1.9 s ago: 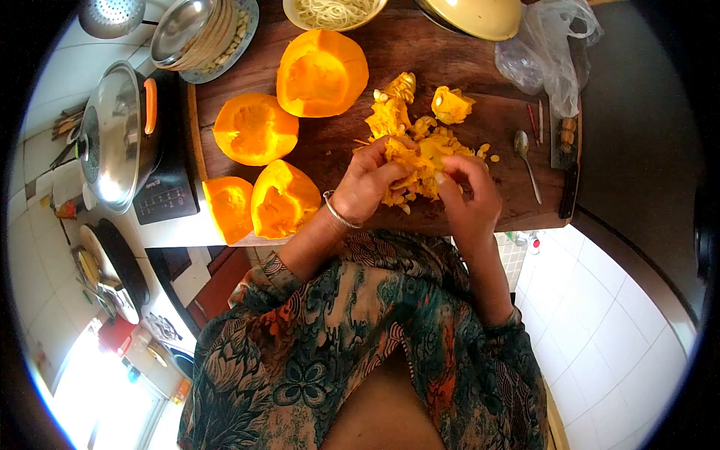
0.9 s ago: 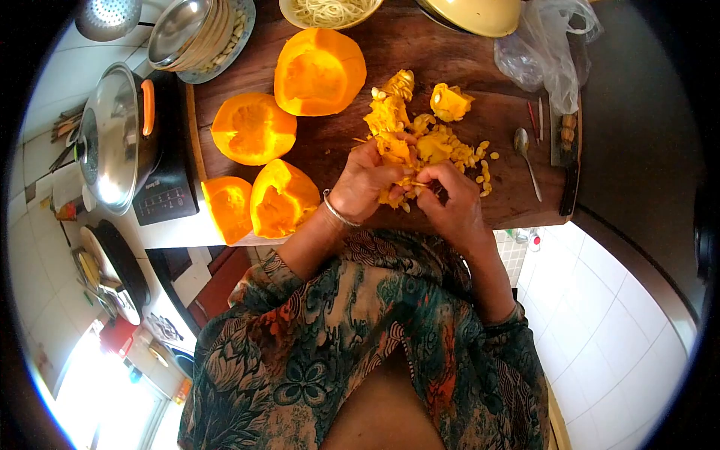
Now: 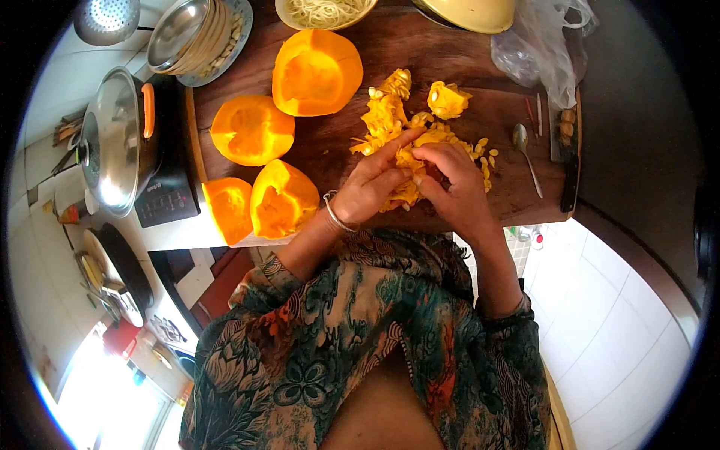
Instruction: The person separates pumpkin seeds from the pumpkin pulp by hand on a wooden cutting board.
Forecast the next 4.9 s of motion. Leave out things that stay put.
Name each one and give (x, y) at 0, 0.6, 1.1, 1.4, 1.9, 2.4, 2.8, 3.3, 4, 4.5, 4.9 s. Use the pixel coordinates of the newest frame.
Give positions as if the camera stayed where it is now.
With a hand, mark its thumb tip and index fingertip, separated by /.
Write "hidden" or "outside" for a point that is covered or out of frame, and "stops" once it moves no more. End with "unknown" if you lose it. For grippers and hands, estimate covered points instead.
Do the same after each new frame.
stringy orange pumpkin pulp clump: (407, 164) (403, 167) (400, 172) (401, 177) (403, 171) (400, 161) (397, 167) (396, 172) (393, 159) (385, 162) (385, 155)
left hand: (398, 177)/(415, 142) (401, 172)/(418, 147) (388, 137)/(422, 144) (410, 178)/(417, 153) (401, 154)/(416, 143) (357, 116)/(396, 104) (359, 118)/(402, 109) (383, 134)/(413, 122) (357, 117)/(402, 107) (374, 125)/(415, 119) (366, 119)/(409, 113)
right hand: (427, 175)/(422, 152) (419, 172)/(415, 159) (422, 166)/(419, 153) (416, 162)/(415, 147) (424, 160)/(422, 140) (404, 178)/(414, 145) (410, 175)/(412, 155) (402, 162)/(406, 151) (410, 179)/(413, 161) (402, 179)/(404, 159) (417, 175)/(418, 155)

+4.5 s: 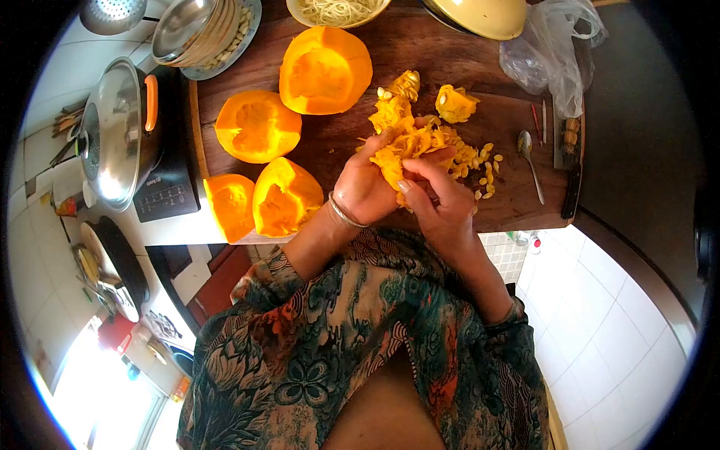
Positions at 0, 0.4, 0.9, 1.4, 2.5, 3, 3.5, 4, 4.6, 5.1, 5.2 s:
stringy orange pumpkin pulp clump: (394, 164) (394, 157) (398, 181) (335, 155) hidden (332, 168) stops
seedy orange pumpkin pulp piece: hidden hidden hidden (425, 181) (425, 181) (425, 176) (470, 189) (465, 179) stops
left hand: (385, 127)/(425, 122) (376, 120)/(419, 116) (393, 163)/(411, 141) (344, 167)/(340, 144) (363, 179)/(361, 154) (432, 189)/(433, 181) (463, 200)/(470, 181) (460, 182)/(463, 171) (469, 186)/(462, 154) (470, 180)/(466, 158) (468, 179)/(466, 161)
right hand: (411, 182)/(413, 162) (426, 178)/(427, 159) (420, 190)/(422, 169) (452, 206)/(451, 190) (510, 234)/(508, 220) (506, 222)/(505, 206) (478, 205)/(481, 175) (484, 173)/(479, 160) (488, 171)/(483, 154) (488, 178)/(488, 148) (487, 181)/(489, 149)

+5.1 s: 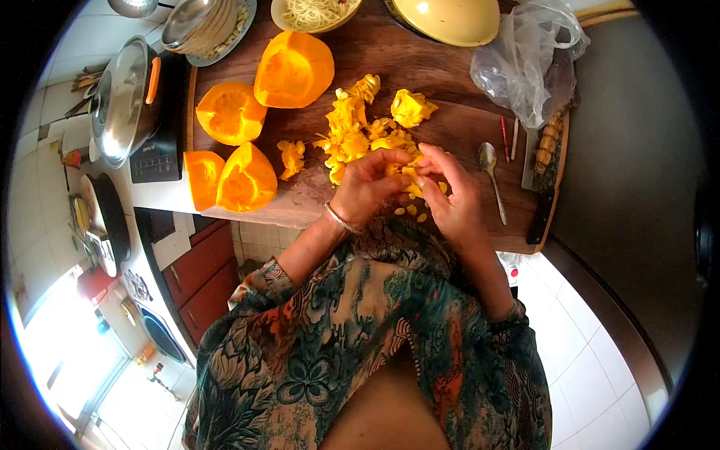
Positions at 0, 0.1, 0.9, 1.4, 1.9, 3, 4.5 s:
seedy orange pumpkin pulp piece: (407, 174) (407, 175) (406, 185) (405, 189) (399, 185) (398, 186) (387, 199)
left hand: (406, 179)/(407, 158) (404, 178)/(407, 161) (402, 182)/(408, 175) (403, 181)/(408, 174) (402, 176)/(403, 159) (395, 182)/(404, 155) (379, 184)/(390, 177)
right hand: (424, 179)/(424, 147) (423, 182)/(423, 148) (419, 179)/(421, 154) (416, 183)/(417, 156) (416, 183)/(410, 152) (418, 188)/(408, 166) (433, 184)/(431, 169)

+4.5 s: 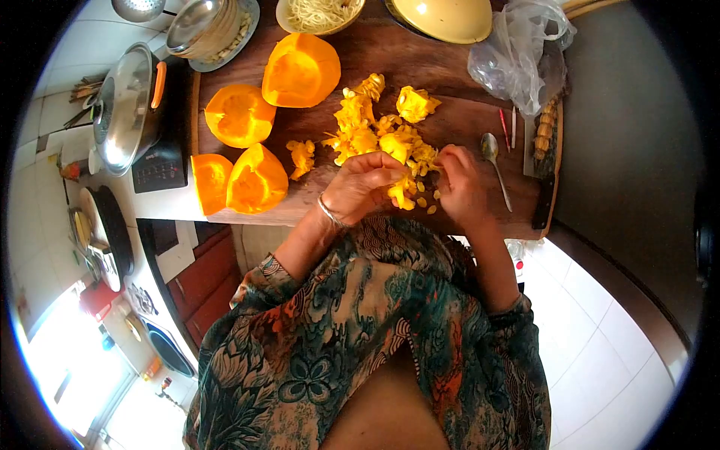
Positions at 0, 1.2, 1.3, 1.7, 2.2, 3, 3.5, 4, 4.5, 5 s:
seedy orange pumpkin pulp piece: (402, 189) (372, 150) (371, 149) (373, 153) (373, 159) (357, 149) (368, 159) (376, 156) (376, 148) (374, 150)
left hand: (394, 174)/(404, 167) (369, 155)/(375, 144) (363, 150)/(370, 140) (372, 158)/(372, 147) (377, 164)/(373, 151) (336, 116)/(382, 121) (346, 128)/(390, 131) (374, 158)/(388, 140) (371, 152)/(377, 137) (374, 154)/(378, 139)
right hand: (443, 174)/(440, 159) (387, 161)/(388, 149) (388, 163)/(388, 151) (393, 167)/(393, 155) (394, 163)/(391, 157) (424, 172)/(424, 158) (388, 164)/(384, 146) (395, 161)/(395, 151) (425, 162)/(424, 151) (391, 165)/(389, 152)

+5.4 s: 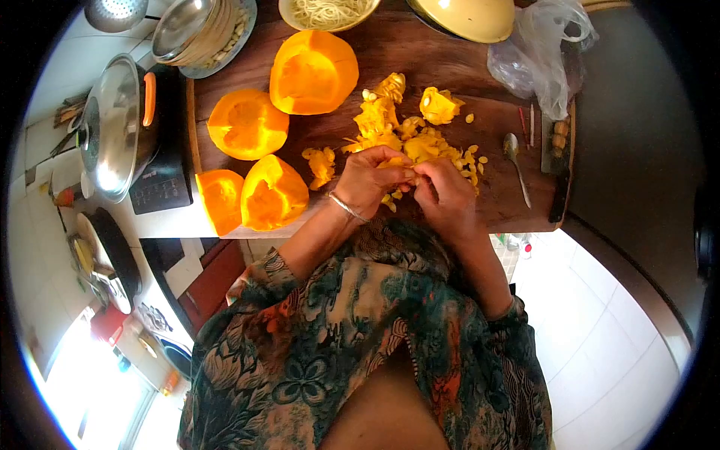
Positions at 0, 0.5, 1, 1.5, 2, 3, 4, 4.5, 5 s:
seedy orange pumpkin pulp piece: (403, 166) (408, 175) (406, 176) (395, 169) (415, 163) (339, 126) (313, 145) stops
small yellow-orange pumpkin pulp piece: hidden hidden hidden hidden hidden (372, 179) (372, 179) (372, 179) (384, 199)
left hand: (405, 171)/(406, 161) (413, 178)/(416, 171) (407, 176)/(408, 171) (374, 133)/(414, 136) (385, 143)/(420, 140) (338, 132)/(338, 117) (317, 155)/(324, 145) (354, 180)/(364, 169) (373, 198)/(380, 182)
right hand: (421, 180)/(422, 169) (427, 182)/(431, 173) (425, 186)/(426, 176) (462, 178)/(461, 163) (422, 176)/(421, 161) (429, 182)/(429, 166) (429, 180)/(428, 166) (429, 188)/(428, 172) (423, 202)/(424, 182)

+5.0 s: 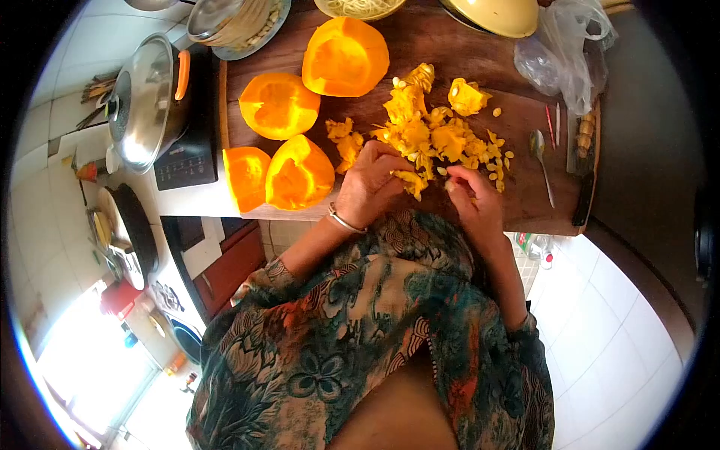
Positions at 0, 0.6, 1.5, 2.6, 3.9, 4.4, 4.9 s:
small yellow-orange pumpkin pulp piece: (411, 182) (428, 180) (475, 170) (466, 161) (466, 168) (461, 164) (466, 155)
left hand: (399, 181)/(407, 164) (417, 180)/(424, 159) (471, 177)/(473, 170) (464, 165)/(465, 156) (462, 174)/(468, 162) (462, 176)/(466, 160) (452, 147)/(463, 137)
right hand: (449, 188)/(451, 168) (446, 181)/(442, 163) (494, 177)/(493, 162) (505, 165)/(505, 149) (489, 163)/(482, 146) (486, 156)/(478, 147) (508, 162)/(504, 150)

